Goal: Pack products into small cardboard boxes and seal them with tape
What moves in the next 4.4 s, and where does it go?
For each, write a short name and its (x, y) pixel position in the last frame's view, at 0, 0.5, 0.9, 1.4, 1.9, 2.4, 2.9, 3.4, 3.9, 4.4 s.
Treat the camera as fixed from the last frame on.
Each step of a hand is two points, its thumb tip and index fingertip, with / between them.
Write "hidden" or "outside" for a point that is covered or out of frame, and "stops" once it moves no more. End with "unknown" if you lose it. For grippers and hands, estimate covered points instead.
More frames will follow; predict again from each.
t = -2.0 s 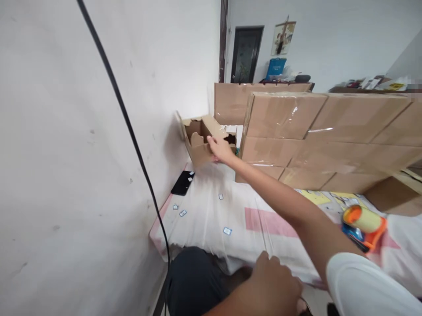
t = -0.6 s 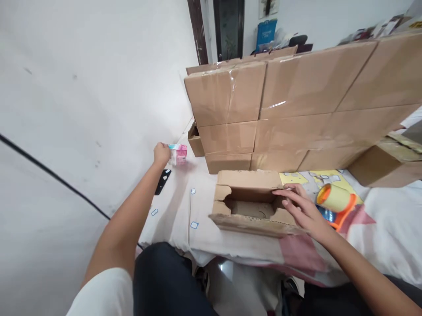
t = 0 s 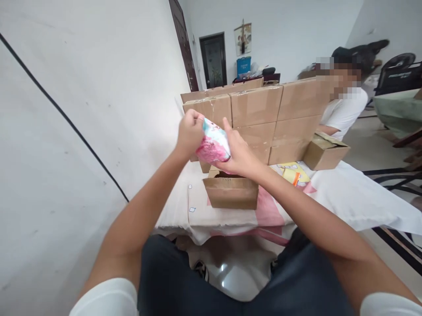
pink and white soft packet: (213, 143) (225, 170) (232, 149) (228, 166) (226, 172) (227, 177) (226, 185) (234, 188) stops
right hand: (212, 166)/(220, 120) (224, 178)/(221, 150) (223, 160)/(231, 129) (225, 178)/(225, 151) (224, 183)/(222, 160) (225, 186)/(223, 165) (231, 189)/(227, 182) (267, 186)/(267, 186) (256, 181)/(259, 168) (258, 182)/(259, 165)

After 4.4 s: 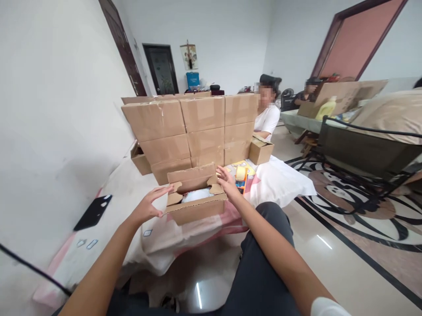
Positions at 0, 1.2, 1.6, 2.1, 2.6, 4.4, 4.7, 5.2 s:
orange tape dispenser: (242, 177) (241, 175) (246, 189) (258, 186) hidden (250, 188) (249, 187) (248, 183)
strip of clear tape: hidden hidden hidden hidden (261, 206) (246, 218) (237, 214) (239, 201)
left hand: (164, 216)/(174, 187) (188, 201)/(185, 178) (249, 194)/(241, 162) (260, 195)/(256, 187) (260, 205)/(263, 214) (247, 208)/(246, 211) (241, 207)/(238, 209) (237, 205)/(236, 205)
right hand: (217, 181)/(215, 166) (240, 173)/(241, 174) (246, 185)/(243, 176) (270, 179)/(253, 180) unknown

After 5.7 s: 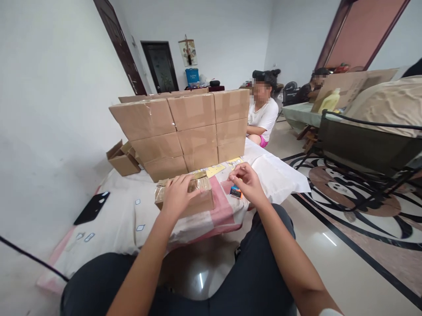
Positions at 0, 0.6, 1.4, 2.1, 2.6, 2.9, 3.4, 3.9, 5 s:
strip of clear tape: (228, 180) (191, 181) hidden hidden hidden hidden hidden hidden hidden
small white label sticker: hidden hidden hidden hidden (241, 155) (246, 155) (222, 178) (214, 193) (209, 196)
left hand: (201, 188)/(195, 180) (189, 201)/(190, 187) (189, 200)/(192, 191) (189, 197)/(193, 188) (188, 202)/(193, 189) (187, 201)/(193, 187) (189, 201)/(195, 186) (182, 203)/(190, 191) (181, 204)/(187, 192)
right hand: (232, 176)/(236, 172) (190, 183)/(192, 175) (210, 162)/(212, 158) (241, 161)/(238, 158) (241, 154)/(243, 156) (244, 154)/(246, 157) (220, 179)/(221, 181) (212, 195)/(212, 195) (208, 194)/(207, 186)

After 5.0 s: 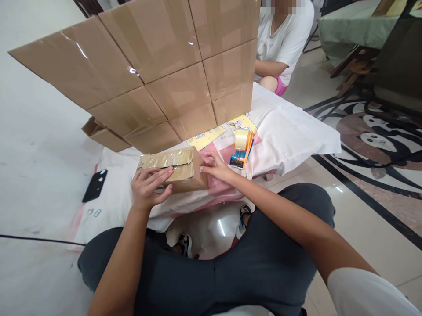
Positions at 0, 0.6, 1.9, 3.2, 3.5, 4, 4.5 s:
small cardboard box: (171, 170) (166, 174) (167, 173) (273, 87) stops
small white label sticker: (202, 171) (195, 183) hidden (281, 98) stops
left hand: (169, 183)/(172, 171) (194, 185)/(170, 178) (192, 182)/(172, 175) (283, 96)/(277, 81) (235, 128)/(236, 130) (147, 168)/(155, 171) unknown
right hand: (200, 169)/(201, 158) (192, 182)/(200, 172) (190, 180)/(199, 172) (286, 120)/(297, 113) (288, 112)/(289, 117) (107, 150)/(106, 150) unknown

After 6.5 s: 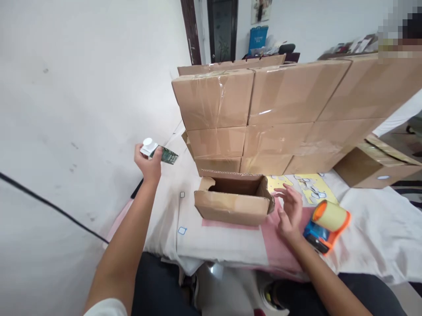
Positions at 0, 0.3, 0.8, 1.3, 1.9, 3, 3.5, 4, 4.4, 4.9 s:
small cardboard box: (234, 198) (234, 198) (236, 200) (235, 197) (237, 206) (221, 206) (221, 212) (222, 214) (226, 206) (228, 208)
green and white drink carton: (158, 152) (223, 187) (265, 176) (220, 196) (221, 209) hidden hidden hidden hidden hidden
left hand: (160, 145)/(152, 147) (242, 197)/(217, 173) (209, 211)/(212, 214) (213, 237)/(214, 210) (188, 230)/(206, 217) (196, 227)/(214, 223) (199, 210)/(203, 196) (198, 212)/(204, 201) (204, 206)/(210, 182) (222, 226)/(222, 204)
right hand: (280, 206)/(288, 189) (240, 220)/(258, 191) (258, 187)/(266, 155) (222, 207)/(218, 192) (227, 219)/(225, 214) unknown

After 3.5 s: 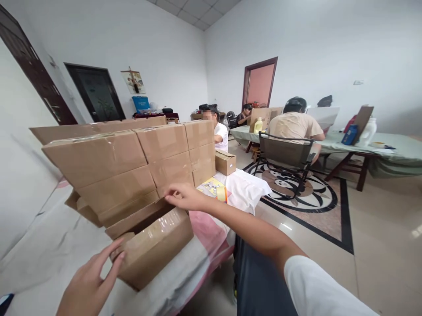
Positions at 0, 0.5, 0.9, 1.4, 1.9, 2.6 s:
orange tape dispenser: (222, 194) (222, 194) (222, 194) (222, 202) (223, 206) (232, 201)
small cardboard box: (152, 243) (153, 244) (156, 236) (159, 238) (147, 242) (147, 242)
left hand: (122, 255)/(123, 241) (121, 256)/(122, 234) (128, 247)/(127, 220) (155, 253)/(148, 234) (212, 215)/(206, 200) (230, 201)/(227, 199)
right hand: (165, 200)/(164, 200) (179, 211)/(176, 218) (177, 217)/(175, 200) (217, 184)/(224, 180) (217, 200)/(216, 198) (236, 188)/(231, 197)

